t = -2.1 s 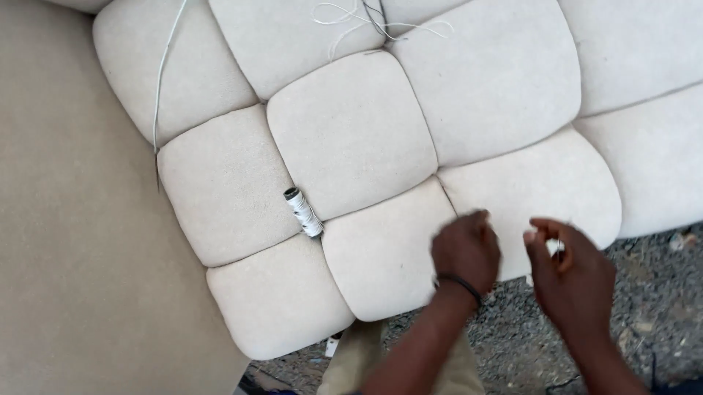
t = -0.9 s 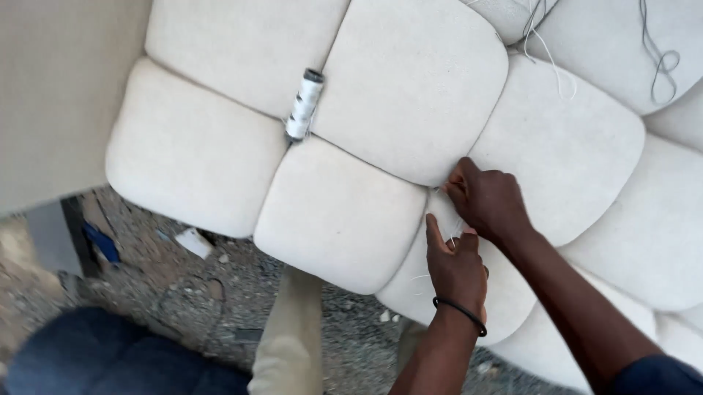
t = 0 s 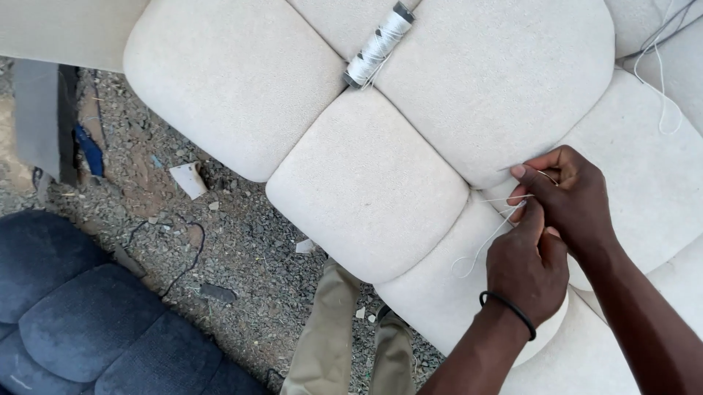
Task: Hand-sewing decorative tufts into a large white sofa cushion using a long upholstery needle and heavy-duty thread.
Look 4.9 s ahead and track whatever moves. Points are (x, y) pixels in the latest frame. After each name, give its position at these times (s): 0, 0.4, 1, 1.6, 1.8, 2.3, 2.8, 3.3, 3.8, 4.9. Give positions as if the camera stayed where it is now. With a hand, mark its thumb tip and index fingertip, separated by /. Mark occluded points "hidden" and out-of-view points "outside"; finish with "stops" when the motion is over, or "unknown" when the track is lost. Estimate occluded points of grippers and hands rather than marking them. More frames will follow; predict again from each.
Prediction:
curved metal upholstery needle: (514, 169) (533, 150) (480, 185) (472, 191) (476, 191) (484, 191) stops
length of white thread: (494, 225) (488, 204) (485, 210) hidden hidden hidden hidden hidden hidden (504, 252)
left hand: (545, 236)/(540, 194) (556, 191)/(513, 161) (512, 267)/(521, 269) (511, 267)/(516, 269) (505, 270)/(516, 268) (502, 273)/(516, 271) (503, 274)/(515, 273) (511, 271)/(517, 274) (513, 269)/(517, 273) (508, 276)/(470, 232)
right hand: (511, 167)/(525, 174) (530, 154)/(542, 162) (489, 191)/(498, 189) (479, 192)/(494, 192) (482, 201)/(488, 197) (494, 197)/(507, 196) (501, 192)/(513, 202) (488, 197)/(497, 195) (489, 190)/(504, 192) (488, 186)/(503, 189)

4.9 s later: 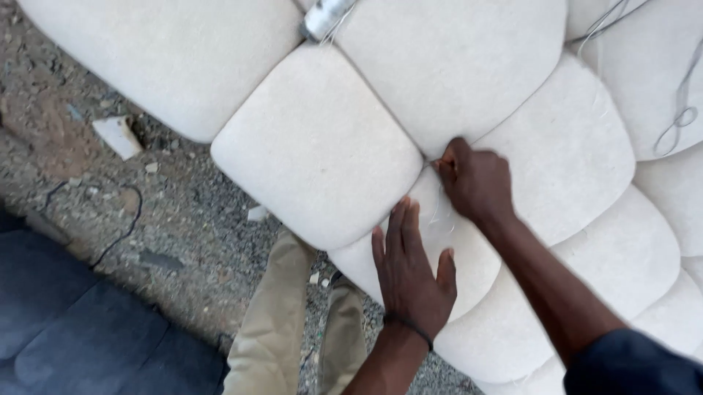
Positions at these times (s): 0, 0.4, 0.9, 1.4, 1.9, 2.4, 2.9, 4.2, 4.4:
length of white thread: (448, 225) (437, 220) (441, 215) (438, 216) (436, 215) (437, 212) (428, 209) (408, 227) (407, 223)
left hand: (450, 248)/(419, 206) (461, 243)/(423, 199) (467, 250)/(426, 201) (464, 252)/(423, 199) (465, 256)/(426, 201) (459, 264)/(422, 202) (451, 265)/(422, 206) (406, 188)/(407, 187) (401, 189)/(406, 187)
right hand: (438, 162)/(452, 165) (437, 168)/(446, 170) (433, 170)/(441, 171) (433, 169)/(440, 172) (423, 174)/(425, 178) (431, 168)/(433, 171) (443, 163)/(440, 164) (427, 167)/(426, 172) (429, 173)/(425, 172)

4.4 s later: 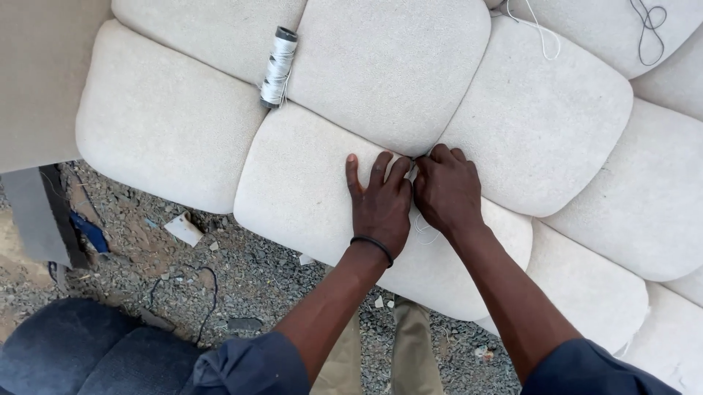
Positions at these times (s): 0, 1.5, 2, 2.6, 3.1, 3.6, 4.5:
curved metal upholstery needle: (413, 160) hidden hidden (483, 263) (562, 316) (612, 350) (418, 164)
length of white thread: (421, 223) hidden (491, 265) (491, 273) (400, 267) (443, 282) (391, 215)
left hand: (402, 194)/(405, 191) (414, 263)/(382, 285) (410, 258)/(381, 288) (489, 284)/(474, 279) (400, 199)/(414, 199) (397, 189)/(395, 197) (391, 179)/(385, 184)

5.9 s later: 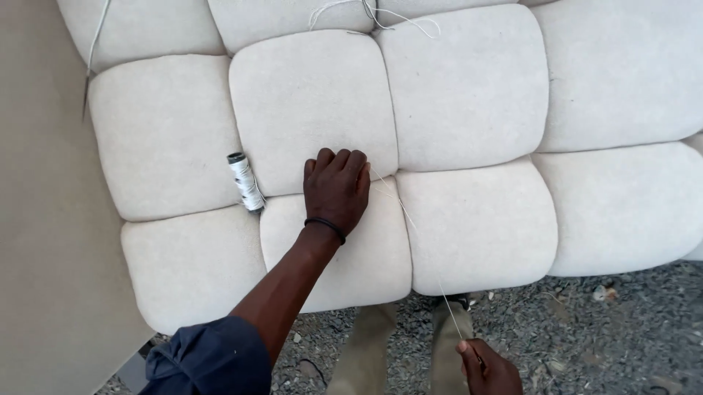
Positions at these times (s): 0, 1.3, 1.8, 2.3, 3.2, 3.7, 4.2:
curved metal upholstery needle: hidden (433, 233) (428, 252) (431, 258) hidden hidden hidden
length of white thread: (417, 236) (408, 228) (406, 231) (408, 236) (409, 286) (405, 282) (398, 264)
left hand: (364, 166)/(360, 171) (393, 195)/(392, 191) (397, 186)/(394, 186) (391, 181)/(393, 189) (389, 173)/(396, 176) (390, 176)/(392, 185) (392, 174)/(389, 180)
right hand: (464, 342)/(461, 360) (415, 241)/(417, 245) (413, 262)/(413, 269) (417, 274)/(416, 286) (413, 311)/(407, 316) (407, 302)/(406, 310) (398, 286)/(398, 301)

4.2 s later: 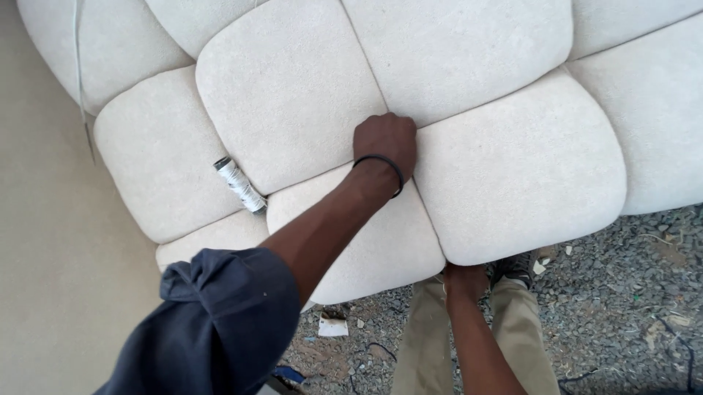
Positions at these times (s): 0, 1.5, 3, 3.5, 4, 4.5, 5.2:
curved metal upholstery needle: hidden hidden hidden hidden hidden (414, 134) (282, 294)
length of white thread: (437, 241) (433, 227) hidden (426, 53) (409, 126) (392, 201) (273, 296)
left hand: (400, 146)/(398, 154) (401, 148)/(398, 151) (459, 266)/(473, 246) (418, 280)/(432, 269) (414, 239)/(424, 238) (385, 277)/(392, 291) (265, 290)/(299, 271)
right hand: (450, 263)/(453, 280) (455, 276)/(456, 285) outside outside (597, 287)/(588, 303) (414, 120)/(427, 121) (280, 306)/(293, 301)

